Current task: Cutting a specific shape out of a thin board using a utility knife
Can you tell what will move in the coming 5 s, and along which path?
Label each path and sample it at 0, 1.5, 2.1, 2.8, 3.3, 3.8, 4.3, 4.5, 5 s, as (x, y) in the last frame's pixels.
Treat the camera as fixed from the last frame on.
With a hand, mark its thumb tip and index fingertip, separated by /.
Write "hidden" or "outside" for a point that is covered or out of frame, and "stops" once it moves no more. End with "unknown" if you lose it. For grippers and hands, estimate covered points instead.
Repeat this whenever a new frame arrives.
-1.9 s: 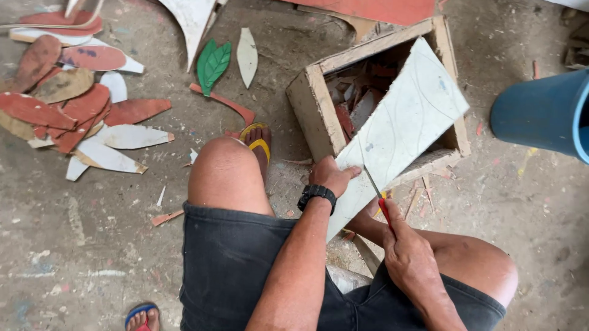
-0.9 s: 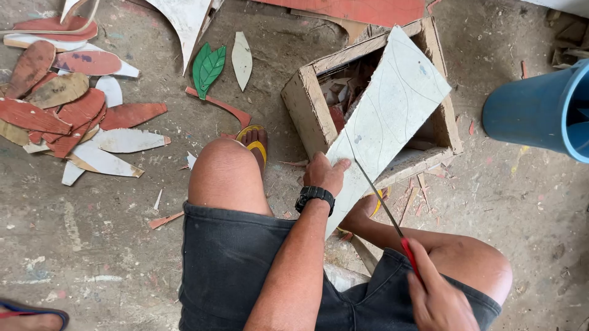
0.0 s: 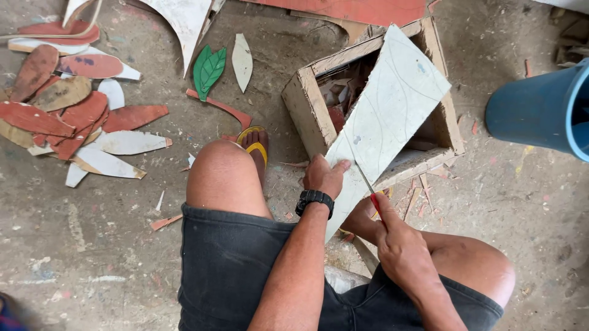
white tapered board: (387, 115) (383, 121) (382, 112) (383, 109) (385, 107) (385, 109) (379, 113) (375, 108) (377, 102)
red-handled long-bladed knife: (372, 193) (368, 189) (372, 185) (382, 199) (395, 216) (404, 234) (379, 202) (374, 199) (388, 213)
left hand: (349, 161)/(329, 165) (346, 161)/(326, 165) (349, 164)/(328, 162) (349, 164)/(329, 164) (351, 163)/(330, 162) (350, 165)/(330, 163) (345, 163)/(325, 163) (340, 161)/(319, 157) (352, 170)/(325, 161)
right hand: (383, 227)/(377, 193) (375, 221)/(372, 191) (377, 213)/(374, 186) (395, 235)/(388, 199) (407, 253)/(400, 220) (422, 282)/(420, 244) (391, 243)/(385, 204) (387, 238)/(380, 203) (401, 253)/(394, 218)

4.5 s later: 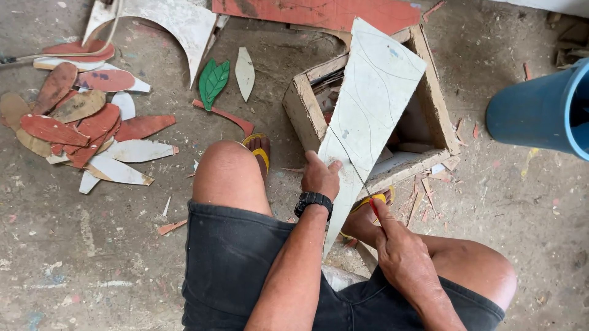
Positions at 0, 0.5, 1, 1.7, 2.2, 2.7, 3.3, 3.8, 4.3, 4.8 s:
red-handled long-bladed knife: (370, 197) (382, 208) (366, 187) (392, 222) (367, 189) (379, 204) (397, 229) (399, 238) (372, 199) (372, 199)
left hand: (337, 162)/(318, 158) (349, 170)/(323, 162) stops
right hand: (382, 234)/(376, 201) (395, 247)/(388, 213) (377, 220)/(371, 190) (409, 271)/(411, 230) (377, 225)/(372, 193) (388, 236)/(385, 205) (410, 276)/(412, 238) (419, 295)/(417, 258) (383, 239)/(380, 206) (379, 231)/(382, 201)

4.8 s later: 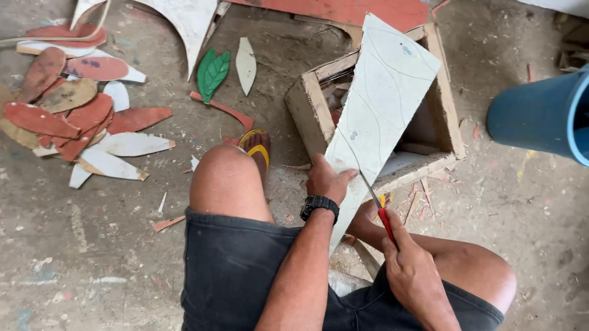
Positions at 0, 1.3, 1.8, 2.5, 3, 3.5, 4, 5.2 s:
white tapered board: (379, 109) (379, 110) (379, 116) (366, 115) (365, 106) (361, 102) stops
red-handled long-bladed knife: (378, 205) (389, 233) (373, 201) (372, 199) (374, 194) (372, 193) (399, 236) (386, 219)
left hand: (355, 170)/(328, 164) (356, 172)/(328, 165) (355, 172)/(329, 166) (353, 176)/(323, 162) (338, 177)/(350, 155) (333, 173)/(349, 156) (339, 173)/(349, 155) (333, 171)/(349, 157)
right hand: (385, 238)/(388, 207) (399, 280)/(400, 240) (383, 236)/(383, 202) (375, 233)/(377, 202) (380, 227)/(378, 196) (382, 229)/(379, 193) (418, 287)/(419, 246) (395, 258)/(394, 223)

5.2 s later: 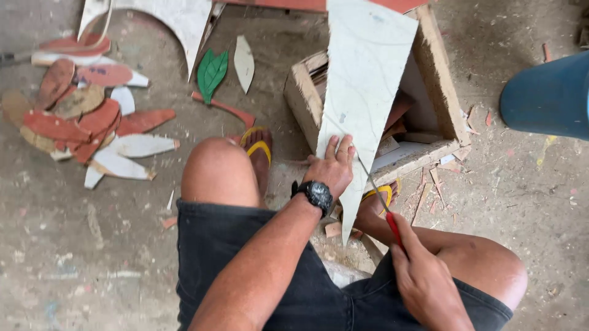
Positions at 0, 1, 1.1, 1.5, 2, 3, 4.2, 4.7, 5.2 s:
white tapered board: (361, 90) (350, 95) (350, 97) (350, 93) stops
red-handled long-bladed knife: (385, 208) (378, 203) (379, 204) (378, 201) (387, 211) (378, 206) (379, 207) (374, 200) (403, 243)
left hand: (333, 163)/(350, 148) (332, 170)/(350, 151) (332, 169)/(349, 149) (337, 167)/(352, 148) (338, 165)/(351, 148) (337, 165)/(350, 149) (328, 169)/(352, 151) (335, 189)/(352, 149) (332, 170)/(353, 150)
right hand: (395, 248)/(394, 211) (388, 239)/(384, 203) (388, 241)/(386, 204) (387, 237)/(386, 202) (396, 248)/(394, 215) (388, 246)/(385, 211) (386, 241)/(383, 211) (386, 233)/(383, 198) (427, 301)/(420, 262)

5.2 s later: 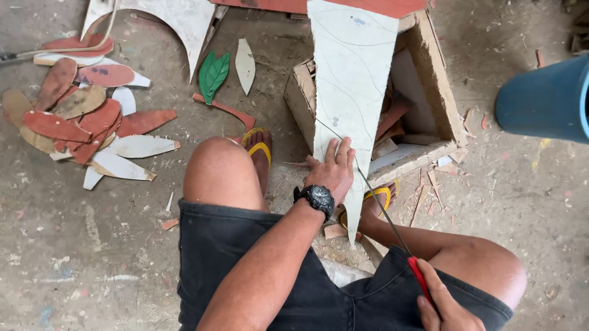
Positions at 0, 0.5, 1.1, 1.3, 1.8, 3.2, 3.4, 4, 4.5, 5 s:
white tapered board: (349, 92) (348, 93) (350, 94) (349, 95) (350, 94) (340, 87) stops
red-handled long-bladed knife: (402, 243) (374, 200) (388, 223) (395, 235) (381, 215) (383, 219) (392, 230) (398, 235) (371, 198) (364, 194)
left hand: (331, 170)/(352, 151) (337, 192)/(352, 151) (330, 171)/(353, 150) (333, 168)/(351, 151) (333, 166)/(351, 150) (335, 168)/(351, 147) (334, 167)/(349, 146) (334, 169)/(350, 145) (338, 195)/(351, 146) (348, 196)/(347, 145)
right hand: (426, 300)/(419, 261) (382, 233)/(383, 198) (401, 266)/(400, 228) (411, 280)/(410, 241) (391, 256)/(391, 219) (394, 260)/(391, 224) (408, 275)/(406, 237) (414, 281)/(416, 240) (379, 231)/(377, 197) (373, 228)/(370, 194)

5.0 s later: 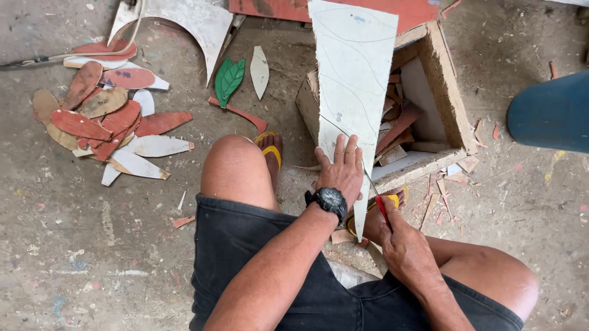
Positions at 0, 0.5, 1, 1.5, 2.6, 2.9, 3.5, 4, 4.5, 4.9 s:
red-handled long-bladed knife: (376, 195) (387, 206) (382, 199) (401, 226) (374, 188) (384, 206) (376, 195) (408, 244) (378, 200) (391, 220)
left hand: (359, 198)/(360, 148) (354, 174)/(361, 158) (355, 175)/(362, 158) (353, 176)/(361, 158) (355, 175)/(362, 158) (353, 175)/(363, 159) (352, 174)/(360, 159) (355, 174)/(364, 157) stops
right hand: (385, 228)/(382, 195) (395, 241)/(395, 210) (391, 231)/(389, 198) (413, 266)/(408, 229) (379, 212)/(378, 186) (391, 236)/(387, 212) (385, 222)/(381, 195) (429, 300)/(428, 260) (381, 228)/(385, 200) (400, 258)/(399, 223)

